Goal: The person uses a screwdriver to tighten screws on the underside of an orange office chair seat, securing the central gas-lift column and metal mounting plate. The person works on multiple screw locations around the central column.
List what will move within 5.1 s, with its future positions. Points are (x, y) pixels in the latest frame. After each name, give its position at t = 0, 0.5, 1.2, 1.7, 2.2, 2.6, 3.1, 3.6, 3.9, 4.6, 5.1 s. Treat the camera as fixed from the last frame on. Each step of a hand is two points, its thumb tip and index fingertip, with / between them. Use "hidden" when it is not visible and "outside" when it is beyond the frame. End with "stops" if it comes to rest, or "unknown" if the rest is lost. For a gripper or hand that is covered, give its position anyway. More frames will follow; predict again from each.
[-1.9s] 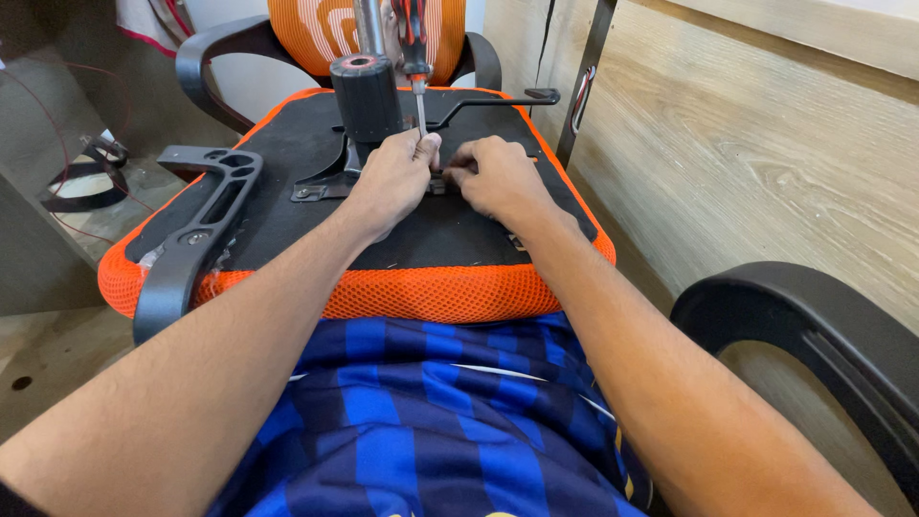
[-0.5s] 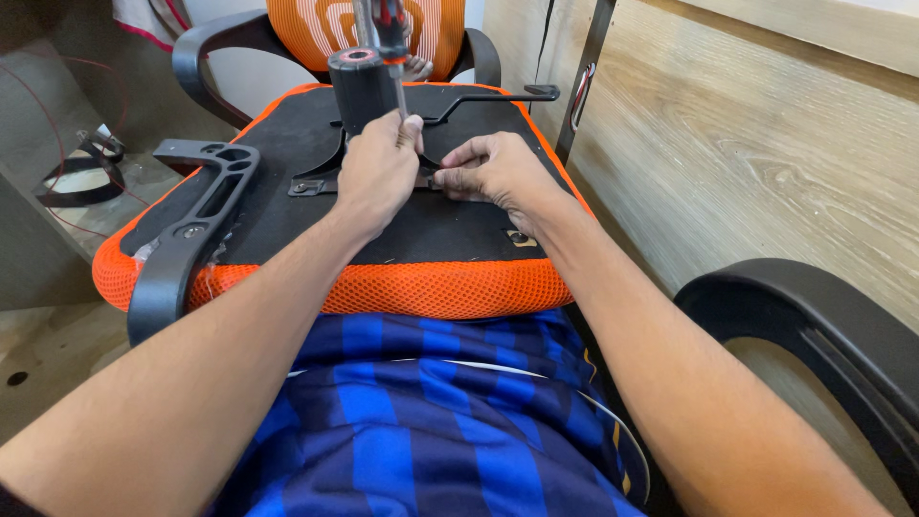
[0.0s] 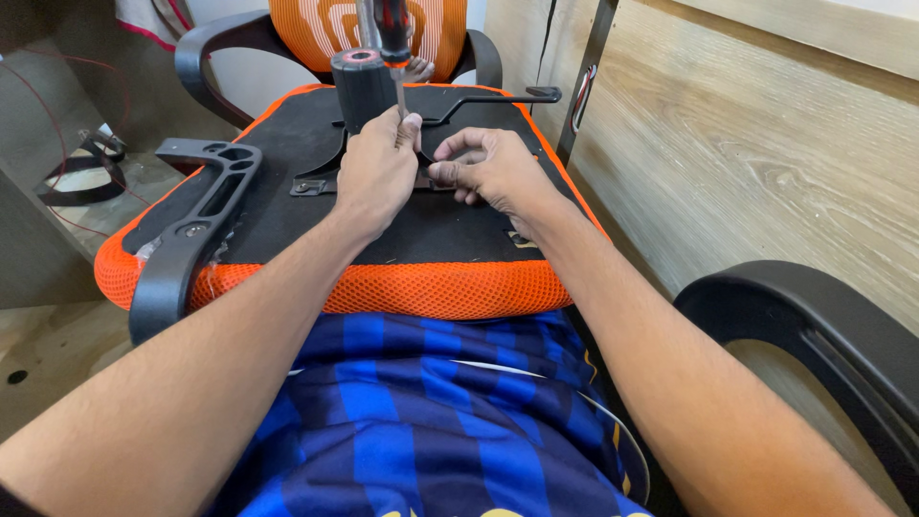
left hand: (414, 114)/(412, 154) (417, 119)/(415, 159) (422, 119)/(423, 157) (423, 122)/(426, 159) (427, 125)/(432, 155) (426, 123)/(425, 157) (428, 123)/(425, 158) (412, 109)/(412, 145) (413, 109)/(411, 147) (414, 112)/(416, 152) (404, 96)/(405, 118)
right hand: (431, 173)/(439, 164) (430, 166)/(436, 164) (449, 126)/(446, 129) (461, 116)/(456, 114) (454, 119)/(445, 117) (461, 115)/(452, 128) (458, 129)/(456, 141) (420, 206)/(412, 191) (424, 209)/(419, 196) (432, 206)/(422, 193) (420, 196)/(429, 172)

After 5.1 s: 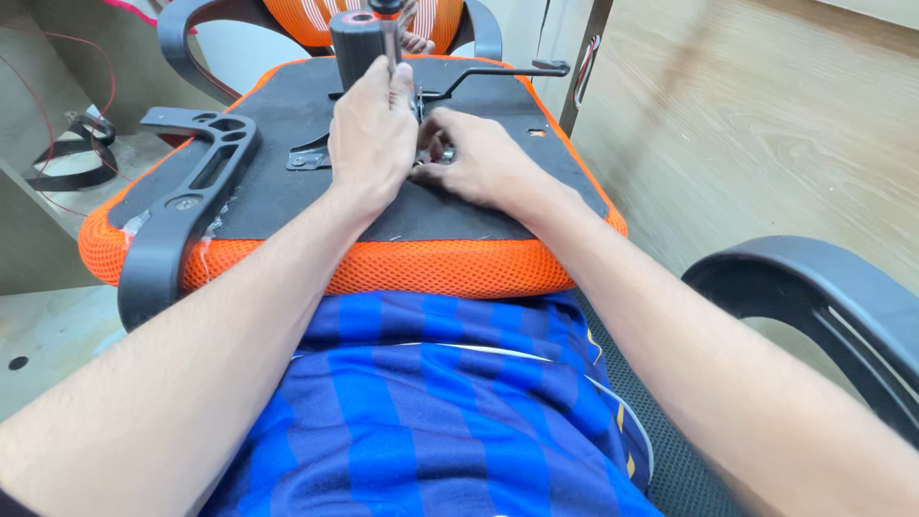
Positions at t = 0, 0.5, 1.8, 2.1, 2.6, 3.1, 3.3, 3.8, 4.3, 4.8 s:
red and black screwdriver: (388, 14) (327, 123) (10, 130) (49, 132) (76, 101) (285, 58) (290, 100) (306, 110) (284, 149) (327, 140)
dark metal bolt: hidden hidden hidden hidden hidden hidden hidden hidden (356, 203) (360, 179)
left hand: (401, 63)/(402, 88) (341, 45)/(366, 108) (96, 173)/(115, 194) (106, 171)/(110, 199) (138, 89)/(121, 111) (362, 36)/(375, 133) (365, 57)/(383, 146) (366, 72)/(379, 146) (315, 78)/(343, 133) (368, 163)/(369, 166)
right hand: (418, 171)/(427, 146) (436, 136)/(427, 139) (537, 138)/(530, 164) (525, 144)/(540, 169) (435, 149)/(420, 140) (423, 132)/(424, 138) (422, 144)/(424, 141) (389, 187)/(387, 177) (366, 202)/(361, 185) (361, 188)/(333, 120)

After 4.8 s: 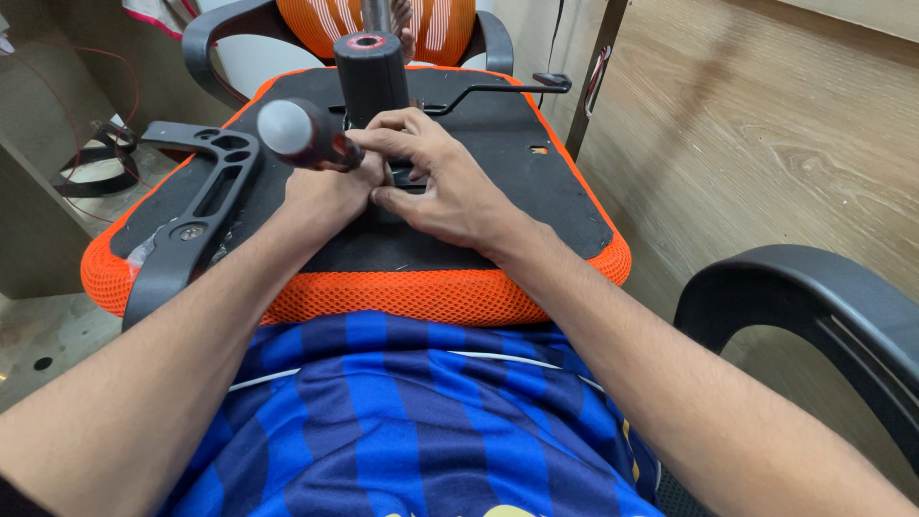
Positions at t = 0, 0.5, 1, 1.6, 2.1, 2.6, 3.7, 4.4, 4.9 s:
red and black screwdriver: (339, 152) (531, 61) (580, 76) (553, 72) (555, 66) (531, 24) (465, 20) (454, 19) (477, 32)
dark metal bolt: (372, 192) (377, 168) (382, 143) (455, 154) (461, 161) stops
left hand: (379, 174)/(380, 178) (380, 161)/(397, 150) (396, 152)/(400, 131) (455, 158)/(458, 140) (462, 165)/(467, 147) (466, 171)/(465, 151) (471, 134)/(469, 141) (465, 136)/(467, 151) (467, 136)/(471, 142)
right hand: (372, 201)/(346, 135) (518, 55)/(495, 65) (568, 55)/(553, 80) (533, 62)/(531, 81) (535, 61)/(532, 70) (507, 28)/(513, 23) (453, 24)/(456, 22) (438, 30)/(435, 8) (431, 40)/(455, 16)

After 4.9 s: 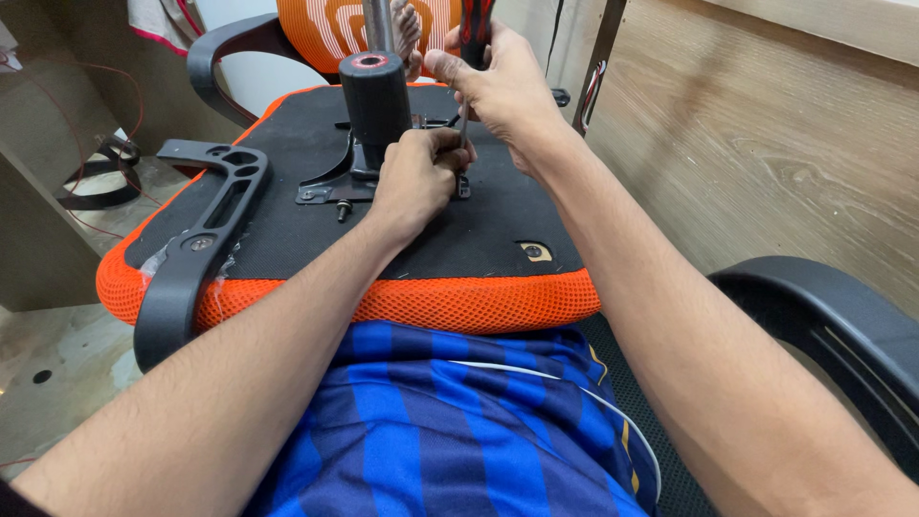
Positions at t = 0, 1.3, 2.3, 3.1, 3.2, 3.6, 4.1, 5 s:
red and black screwdriver: (472, 55) (466, 53) (455, 53) (440, 61) (426, 63) (446, 65) (442, 73) (452, 72)
right hand: (428, 63)/(451, 40) (438, 59)/(446, 44) (428, 67)/(457, 50) (414, 73)/(418, 51) (416, 80)/(409, 72) (416, 77)/(446, 50) (424, 69)/(429, 70) (417, 77)/(439, 52)

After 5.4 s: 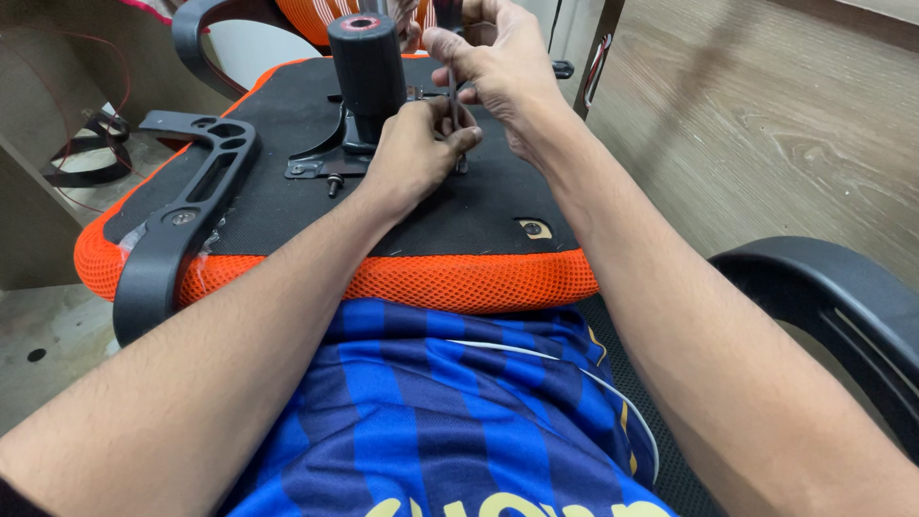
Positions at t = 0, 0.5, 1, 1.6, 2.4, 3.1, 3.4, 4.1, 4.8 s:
red and black screwdriver: (448, 29) (434, 22) (463, 19) (455, 18) (461, 22) (458, 20) (455, 17) (452, 17) (464, 16)
right hand: (431, 38)/(446, 17) (423, 34)/(422, 23) (444, 12)/(441, 15) (434, 33)/(443, 21) (423, 32)/(450, 23) (434, 25)/(434, 19) (446, 24)/(434, 22) (441, 31)/(448, 21) (447, 27)/(458, 34)

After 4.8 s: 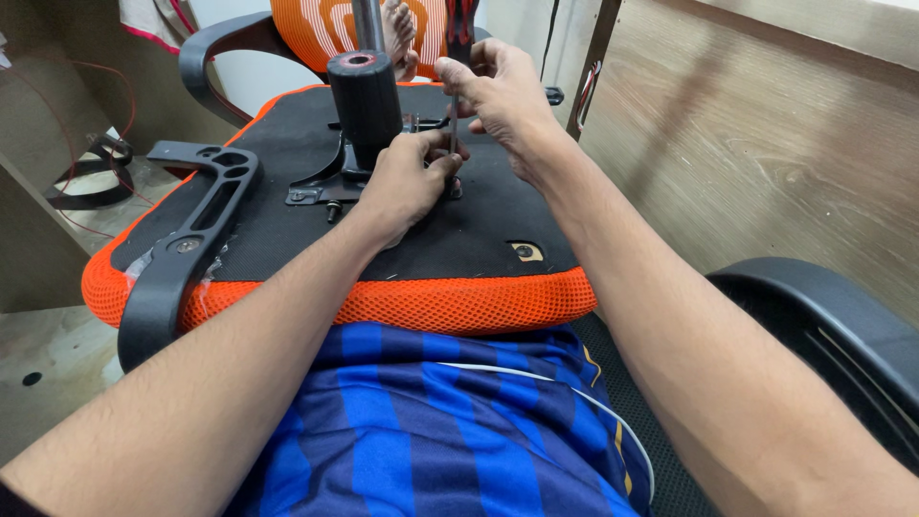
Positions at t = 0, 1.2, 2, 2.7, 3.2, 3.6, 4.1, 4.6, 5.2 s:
red and black screwdriver: (458, 55) (433, 70) (426, 62) (453, 60) (441, 61) (438, 65) (435, 65) (436, 69) (420, 71)
right hand: (441, 65)/(453, 70) (412, 79)/(434, 66) (420, 72)/(413, 66) (444, 66)/(445, 59) (430, 73)/(436, 64) (435, 66)/(425, 66) (432, 73)/(419, 70) (419, 84)/(438, 70) (426, 78)/(425, 59)

